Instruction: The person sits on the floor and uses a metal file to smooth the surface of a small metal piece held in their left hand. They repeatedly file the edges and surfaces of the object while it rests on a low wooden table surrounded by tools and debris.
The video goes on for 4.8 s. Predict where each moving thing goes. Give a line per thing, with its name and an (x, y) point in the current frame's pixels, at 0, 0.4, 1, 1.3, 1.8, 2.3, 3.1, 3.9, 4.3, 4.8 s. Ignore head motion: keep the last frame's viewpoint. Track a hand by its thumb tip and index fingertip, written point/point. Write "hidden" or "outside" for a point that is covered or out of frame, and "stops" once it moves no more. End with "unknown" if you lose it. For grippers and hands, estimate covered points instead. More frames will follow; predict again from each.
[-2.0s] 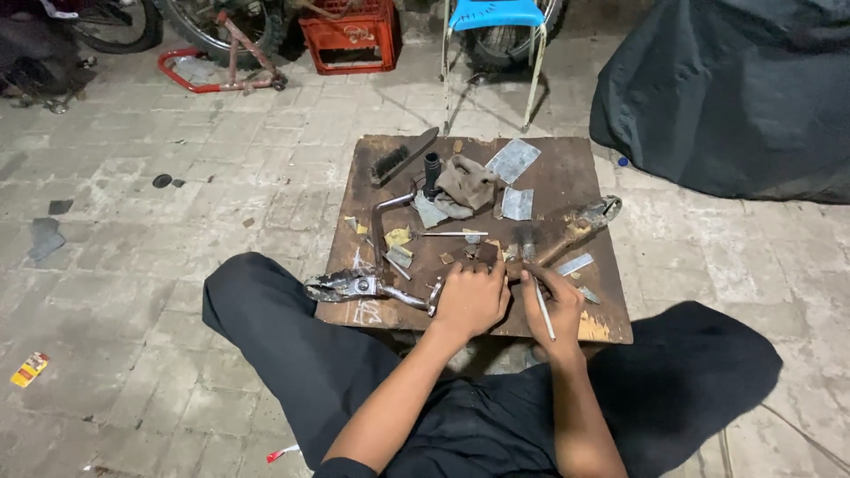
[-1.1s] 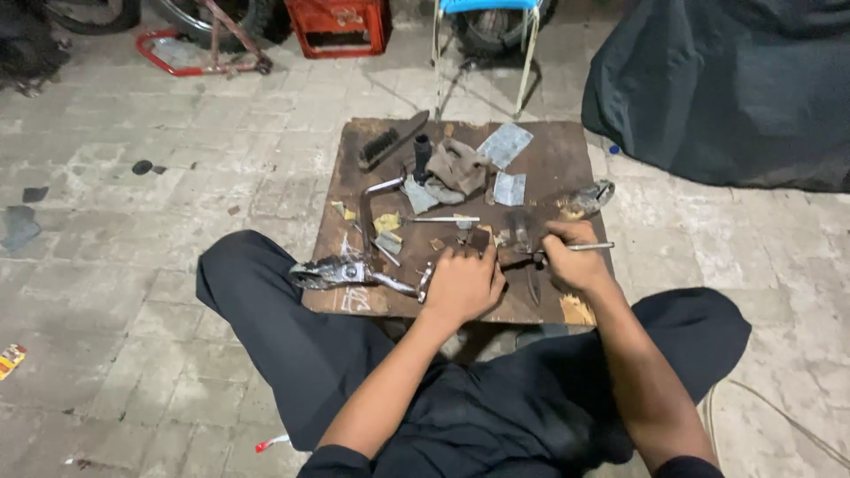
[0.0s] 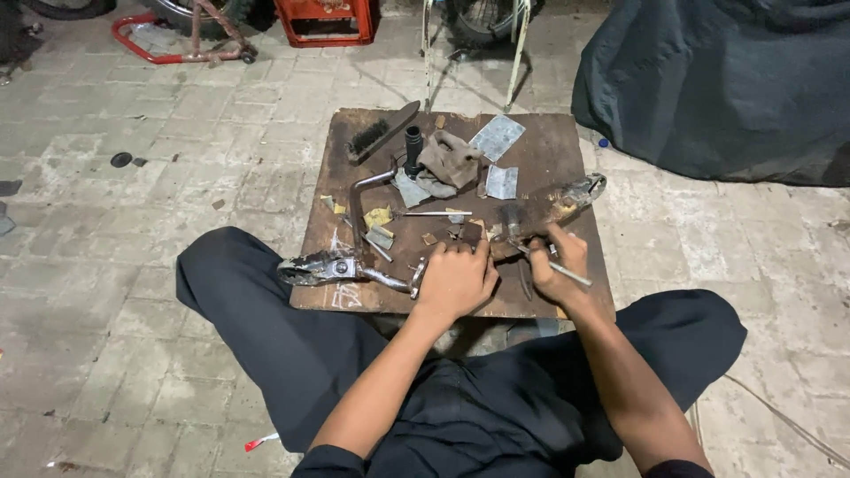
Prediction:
right hand: (535, 240)/(530, 250) (523, 243)/(525, 249) (519, 240)/(530, 262) (529, 238)/(538, 263) (533, 237)/(538, 260) (537, 236)/(543, 255) (526, 242)/(538, 261) (519, 248)/(530, 266) stops

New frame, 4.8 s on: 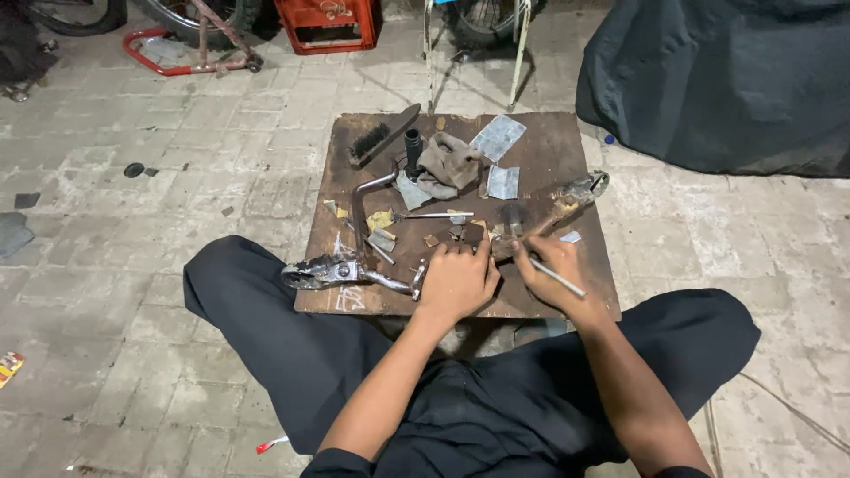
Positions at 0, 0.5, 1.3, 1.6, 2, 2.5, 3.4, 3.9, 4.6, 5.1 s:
thin metal file: (554, 275) (564, 272) (563, 272) (558, 275) (560, 272) (565, 268) (560, 266) (570, 258) (558, 266) (564, 267)
right hand: (517, 242)/(529, 264) (528, 239)/(540, 262) (530, 242)/(538, 264) (524, 238)/(536, 263) (524, 240)/(537, 263) (533, 233)/(542, 259) (521, 243)/(530, 261) (533, 236)/(544, 256) (523, 245)/(536, 262) (528, 237)/(543, 258)

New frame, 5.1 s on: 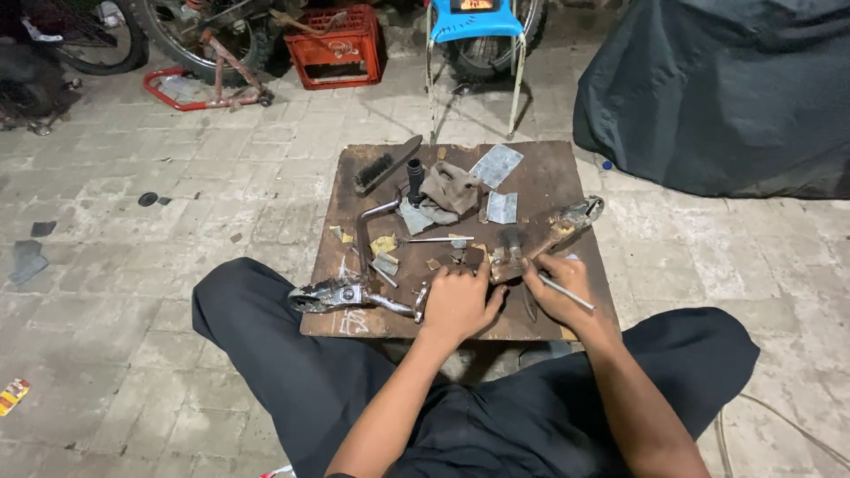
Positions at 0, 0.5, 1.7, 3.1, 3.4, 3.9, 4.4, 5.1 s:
thin metal file: (563, 291) (562, 294) (567, 293) (561, 273) (560, 276) (561, 278) (549, 281) (545, 289)
right hand: (527, 261)/(542, 282) (527, 262)/(540, 286) (530, 260)/(542, 285) (527, 258)/(537, 254) (529, 262)/(535, 272) (524, 258)/(537, 275) (514, 266)/(526, 281) (509, 270)/(517, 284)

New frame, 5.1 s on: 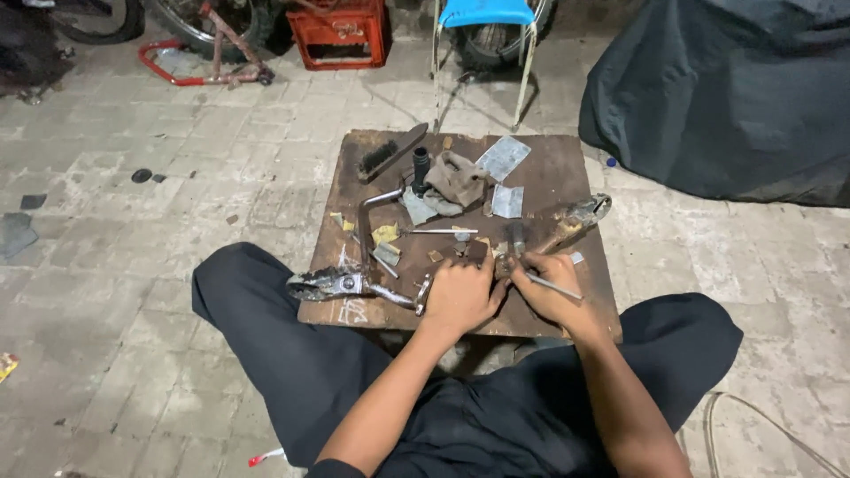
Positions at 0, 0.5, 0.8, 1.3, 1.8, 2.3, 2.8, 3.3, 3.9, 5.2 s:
thin metal file: (551, 285) (565, 277) (565, 284) (567, 282) (569, 283) (570, 284) (571, 286) (578, 280) (574, 282) (576, 266)
right hand: (515, 265)/(522, 279) (530, 258)/(535, 274) (529, 260)/(536, 280) (529, 257)/(538, 279) (528, 256)/(537, 278) (528, 259)/(541, 281) (529, 260)/(538, 280) (540, 259)/(547, 277) (536, 260)/(545, 282) (533, 251)/(547, 267)

